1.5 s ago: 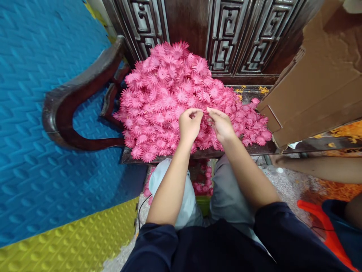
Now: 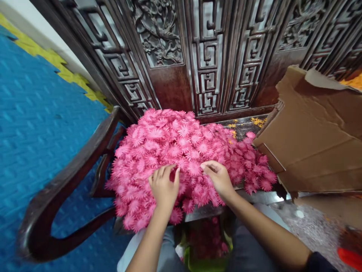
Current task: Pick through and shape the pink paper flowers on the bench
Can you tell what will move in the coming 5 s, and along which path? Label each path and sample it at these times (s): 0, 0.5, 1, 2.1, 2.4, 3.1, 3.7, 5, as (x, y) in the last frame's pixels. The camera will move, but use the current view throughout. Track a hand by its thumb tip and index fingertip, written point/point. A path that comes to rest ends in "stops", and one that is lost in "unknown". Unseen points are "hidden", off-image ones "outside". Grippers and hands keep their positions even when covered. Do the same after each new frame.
stack of pink paper flowers: (195, 168) (201, 176) (198, 174) (193, 186) (195, 192) (198, 174) (194, 185) (195, 184)
left hand: (177, 169)/(175, 167) (198, 179)/(198, 177) (194, 176)/(195, 174) (191, 191)/(187, 191) (193, 202)/(192, 190) (173, 173)/(168, 169) (192, 182)/(191, 184) (195, 183)/(194, 181)
right hand: (202, 166)/(202, 166) (199, 171)/(199, 170) (199, 172)/(199, 173) (194, 183)/(196, 178) (196, 190)/(197, 183) (202, 173)/(202, 168) (193, 184)/(193, 179) (195, 185)/(196, 177)

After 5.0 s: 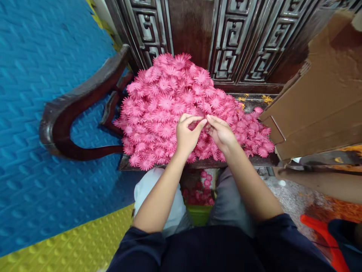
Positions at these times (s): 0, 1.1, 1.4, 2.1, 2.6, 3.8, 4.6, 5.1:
stack of pink paper flowers: (205, 121) (205, 118) (203, 123) (202, 123) (212, 115) (210, 116) (203, 123) (203, 118)
left hand: (205, 120)/(204, 120) (195, 118)/(193, 117) (202, 123)/(198, 128) (198, 120)/(199, 123) (173, 109)/(171, 109) (170, 110)/(167, 109) (201, 121)/(201, 124) (185, 113)/(180, 109)
right hand: (207, 117)/(206, 117) (208, 117)/(209, 116) (205, 121)/(204, 120) (203, 120)/(203, 120) (216, 112)/(215, 114) (214, 113)/(215, 114) (203, 120)/(204, 121) (209, 116)/(210, 117)

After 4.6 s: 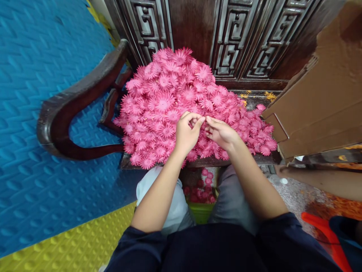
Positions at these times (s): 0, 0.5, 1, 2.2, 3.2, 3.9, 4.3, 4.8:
pink paper flower: hidden hidden hidden hidden (198, 115) (167, 101) (167, 101) hidden
left hand: (202, 119)/(203, 122) (186, 110)/(182, 107) (207, 118)/(207, 121) (166, 105)/(160, 98) (194, 113)/(195, 118) (208, 117)/(207, 119) (198, 115)/(200, 118) (175, 103)/(176, 108)
right hand: (205, 118)/(206, 119) (211, 113)/(212, 115) (207, 115)/(206, 117) (215, 113)/(217, 112) (210, 116)/(210, 114) (209, 115)/(209, 116) (209, 116)/(210, 117) (214, 112)/(216, 115)

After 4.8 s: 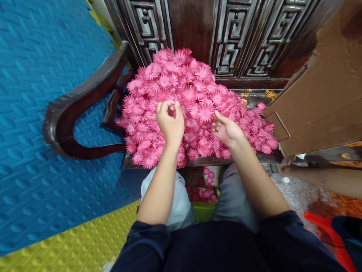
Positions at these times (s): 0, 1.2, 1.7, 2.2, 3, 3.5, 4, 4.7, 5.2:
stack of pink paper flowers: hidden hidden hidden hidden hidden hidden (264, 104) (258, 107) (240, 96)
left hand: (175, 102)/(176, 107) (203, 114)/(203, 117) (204, 115)/(204, 119) (169, 104)/(166, 102) (223, 131)/(224, 123) (227, 134)/(230, 127) (225, 133)/(228, 129) (228, 139)/(230, 135) (225, 125)/(226, 121)
right hand: (214, 111)/(216, 114) (206, 114)/(208, 112) (206, 114)/(207, 116) (234, 98)/(231, 100) (264, 117)/(259, 115) (257, 125)/(254, 122) (268, 98)/(265, 96) (250, 122)/(249, 118) (242, 100)/(241, 101)

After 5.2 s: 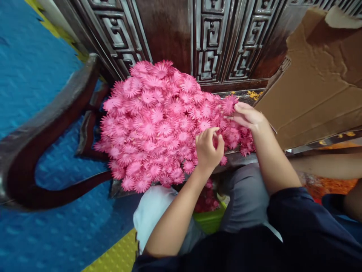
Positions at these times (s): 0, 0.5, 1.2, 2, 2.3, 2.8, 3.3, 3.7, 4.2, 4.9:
stack of pink paper flowers: (229, 105) (213, 137) (199, 134) (201, 131) (199, 133) (200, 134) (200, 134) (201, 133) (199, 134) (203, 132)
left hand: (220, 136)/(220, 131) (218, 145)/(215, 140) (191, 133)/(194, 135) (200, 134)/(197, 131) (195, 134)/(195, 129) (198, 134)/(198, 132) (193, 134)/(197, 134) (200, 134)/(199, 133) (195, 137)/(196, 137) (203, 135)/(202, 137)
right hand: (232, 108)/(230, 108) (219, 145)/(211, 136) (204, 134)/(202, 133) (207, 130)/(204, 128) (205, 135)/(204, 131) (204, 134)/(202, 132) (202, 132)/(203, 133) (202, 134)/(202, 134) (201, 133)/(202, 133) (203, 132)/(205, 132)

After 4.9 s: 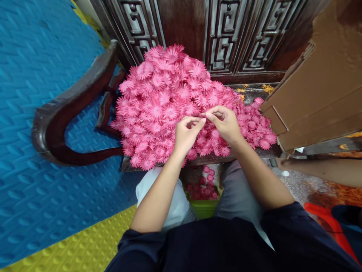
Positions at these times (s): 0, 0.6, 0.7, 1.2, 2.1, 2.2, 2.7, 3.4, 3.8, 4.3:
stack of pink paper flowers: (204, 116) (204, 117) (203, 117) (202, 117) (207, 118) (207, 118) (210, 118) (206, 116) (208, 115) (211, 114)
left hand: (205, 120)/(204, 122) (200, 121)/(202, 119) (201, 120)/(201, 118) (202, 122)/(202, 121) (202, 124)/(205, 123) (202, 125)/(204, 125) (205, 126)/(202, 130) (195, 122)/(195, 123) (197, 123)/(203, 113) (204, 124)/(207, 121)
right hand: (204, 114)/(206, 117) (206, 114)/(208, 116) (205, 114)/(207, 117) (204, 115)/(205, 117) (207, 112)/(208, 115) (207, 112)/(209, 116) (212, 110)/(212, 112) (209, 110)/(212, 113) (211, 108)/(214, 113) (214, 108)/(215, 111)

